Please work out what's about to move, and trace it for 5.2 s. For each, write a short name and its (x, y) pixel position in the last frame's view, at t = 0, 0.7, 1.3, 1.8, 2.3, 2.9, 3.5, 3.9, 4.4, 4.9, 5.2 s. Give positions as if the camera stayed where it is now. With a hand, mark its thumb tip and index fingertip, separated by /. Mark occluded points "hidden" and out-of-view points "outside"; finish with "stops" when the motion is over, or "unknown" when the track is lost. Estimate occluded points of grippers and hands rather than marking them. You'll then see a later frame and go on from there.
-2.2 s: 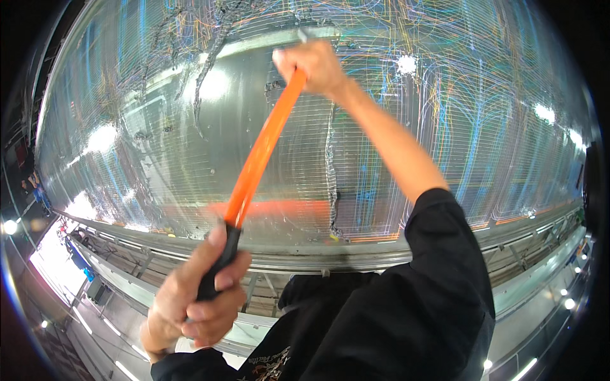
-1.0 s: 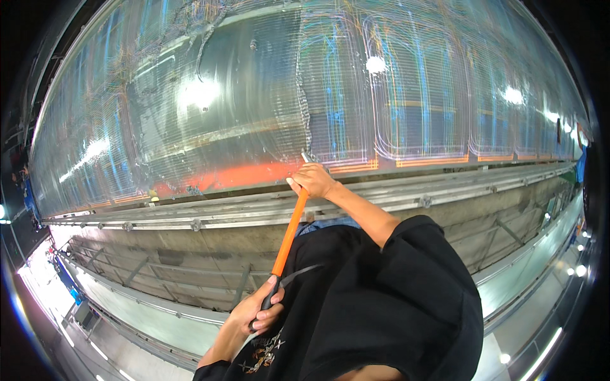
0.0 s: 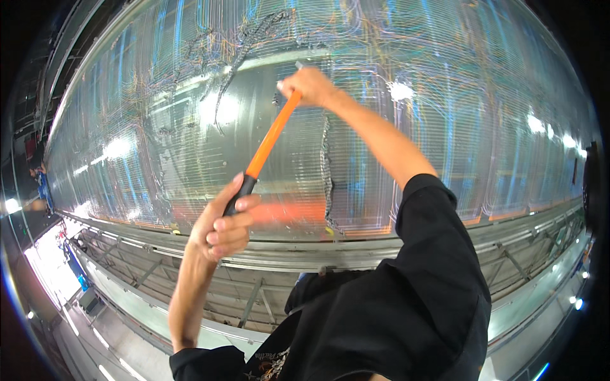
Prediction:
orange long-handled scraper: (273, 135) (310, 300) (279, 242) (276, 95) (278, 271) (307, 288) (277, 124) (279, 126) (300, 292) (287, 256) (276, 158)
left hand: (234, 182)/(234, 207) (291, 330)/(291, 346) (252, 290)/(248, 319) (234, 130)/(228, 157) (258, 312)/(264, 331) (286, 328)/(286, 347) (231, 156)/(219, 199) (239, 169)/(236, 196) (281, 324)/(283, 338) (262, 302)/(260, 326) (230, 208)/(224, 248)
right hand: (284, 96)/(293, 97) (315, 251)/(326, 253) (289, 186)/(303, 193) (288, 59)/(306, 66) (278, 223)/(291, 221) (308, 238)/(320, 241) (294, 82)/(308, 92) (289, 87)/(303, 91) (300, 248)/(312, 248) (292, 203)/(303, 206) (282, 111)/(298, 119)

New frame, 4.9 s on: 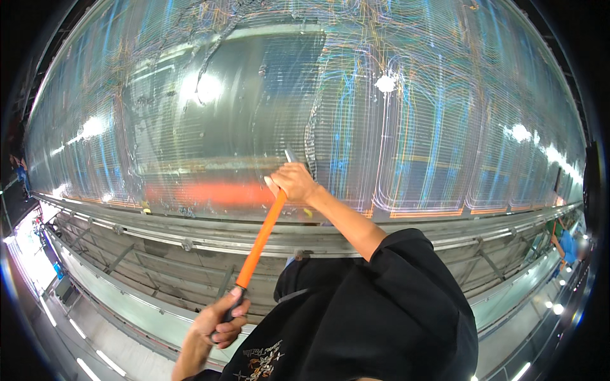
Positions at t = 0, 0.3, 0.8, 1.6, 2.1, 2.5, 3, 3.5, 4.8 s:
orange long-handled scraper: (262, 238) (253, 127) (268, 106) (296, 282) (256, 153) (282, 60) (263, 268) (291, 274) (248, 222)
left hand: (235, 288)/(234, 315) (199, 174)/(190, 219) (230, 147)/(228, 175) (277, 322)/(278, 341) (217, 203)/(210, 246) (243, 90)/(237, 117) (249, 311)/(254, 330) (274, 317)/(276, 335) (229, 272)/(234, 295)
right hand: (267, 182)/(279, 185) (262, 84)/(278, 93) (278, 67)/(289, 71) (293, 231)/(305, 233) (269, 100)/(282, 109) (288, 29)/(304, 40) (259, 222)/(270, 220) (288, 224)/(301, 225) (255, 181)/(265, 172)

